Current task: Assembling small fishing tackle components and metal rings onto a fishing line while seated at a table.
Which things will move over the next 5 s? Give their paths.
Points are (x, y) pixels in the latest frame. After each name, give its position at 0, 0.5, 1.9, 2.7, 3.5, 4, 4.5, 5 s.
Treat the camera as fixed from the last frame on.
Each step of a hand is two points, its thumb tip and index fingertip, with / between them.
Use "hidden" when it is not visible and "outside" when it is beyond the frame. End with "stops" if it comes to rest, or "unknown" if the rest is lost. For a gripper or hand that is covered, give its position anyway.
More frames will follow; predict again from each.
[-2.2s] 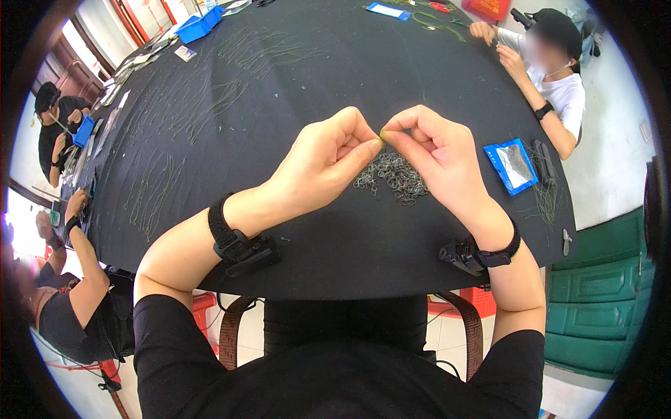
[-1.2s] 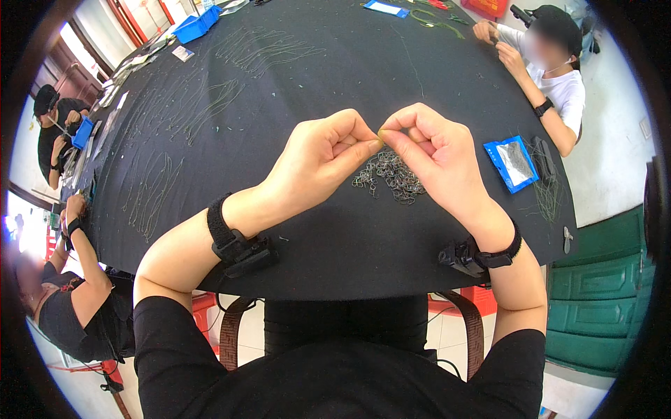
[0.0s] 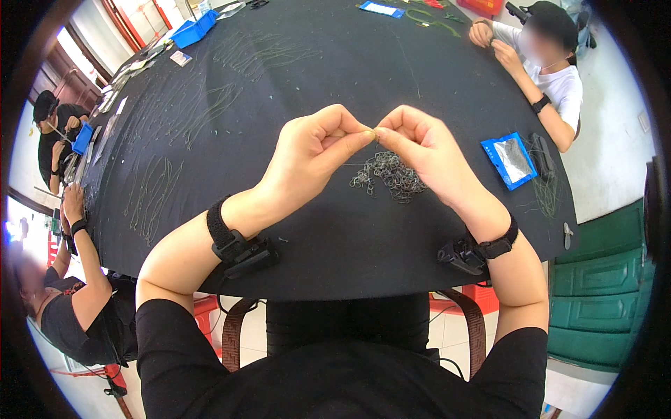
thin green fishing line: (375, 132) (372, 136) (375, 133) (370, 138) (379, 134) (349, 131) (372, 124) (377, 133)
small olive tackle bead: (374, 133) (374, 129) (376, 137) (372, 134) (379, 136) (331, 86) (368, 119) (375, 129)
left hand: (367, 137)/(359, 143) (364, 132)/(362, 135) (370, 143)/(367, 149) (366, 138)/(365, 142) (369, 145)/(363, 146) (324, 87)/(330, 91) (359, 116)/(362, 122) (371, 133)/(367, 136)
right hand: (379, 135)/(379, 138) (378, 150)/(385, 147) (383, 131)/(386, 131) (379, 150)/(385, 146) (378, 136)/(376, 139) (359, 192)/(360, 189) (390, 123)/(386, 114) (387, 139)/(390, 135)

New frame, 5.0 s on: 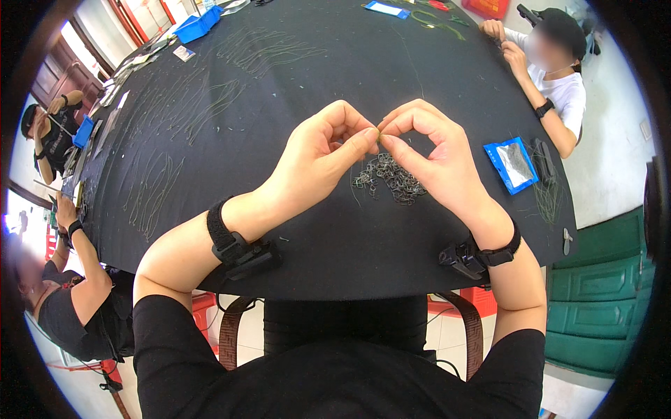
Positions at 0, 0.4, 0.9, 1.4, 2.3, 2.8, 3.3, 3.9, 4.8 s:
thin green fishing line: (380, 134) (393, 114) (433, 88) (414, 134) (386, 143) stops
small olive tackle bead: (377, 131) (366, 118) (347, 101) (359, 125) (385, 145) stops
left hand: (374, 134)/(370, 137) (362, 121)/(359, 125) (343, 99)/(344, 105) (354, 125)/(354, 128) (381, 148)/(377, 150) (381, 147)/(379, 150) (383, 145)/(380, 153) (382, 146)/(382, 154) (380, 148)/(373, 149)
right hand: (390, 140)/(393, 137) (427, 116)/(435, 111) (523, 92)/(527, 94) (473, 120)/(472, 119) (400, 145)/(402, 140) (399, 145)/(401, 140) (397, 143)/(396, 140) stops

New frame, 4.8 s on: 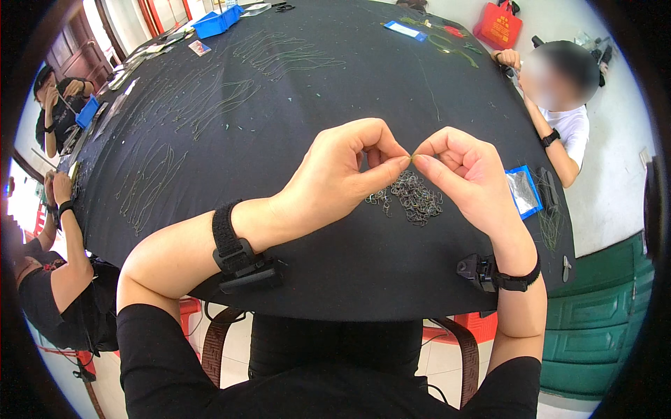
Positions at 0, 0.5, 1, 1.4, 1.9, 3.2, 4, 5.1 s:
thin green fishing line: (411, 158) (412, 158) (411, 158) (411, 158) (412, 157) (504, 129) (507, 146) (454, 142)
small olive tackle bead: (411, 158) (412, 158) (412, 158) (411, 158) (412, 157) (451, 157) (470, 172) (452, 141)
left hand: (402, 164)/(395, 164) (403, 165)/(395, 165) (405, 163)/(396, 165) (402, 164)/(395, 164) (402, 164)/(394, 165) (447, 156)/(441, 159) (465, 169)/(461, 172) (448, 142)/(442, 145)
right hand: (419, 161)/(418, 162) (422, 160)/(420, 161) (422, 159)/(418, 161) (420, 159)/(419, 160) (420, 160)/(418, 161) (559, 106)/(544, 119) (568, 114)/(546, 125) (463, 147)/(462, 145)

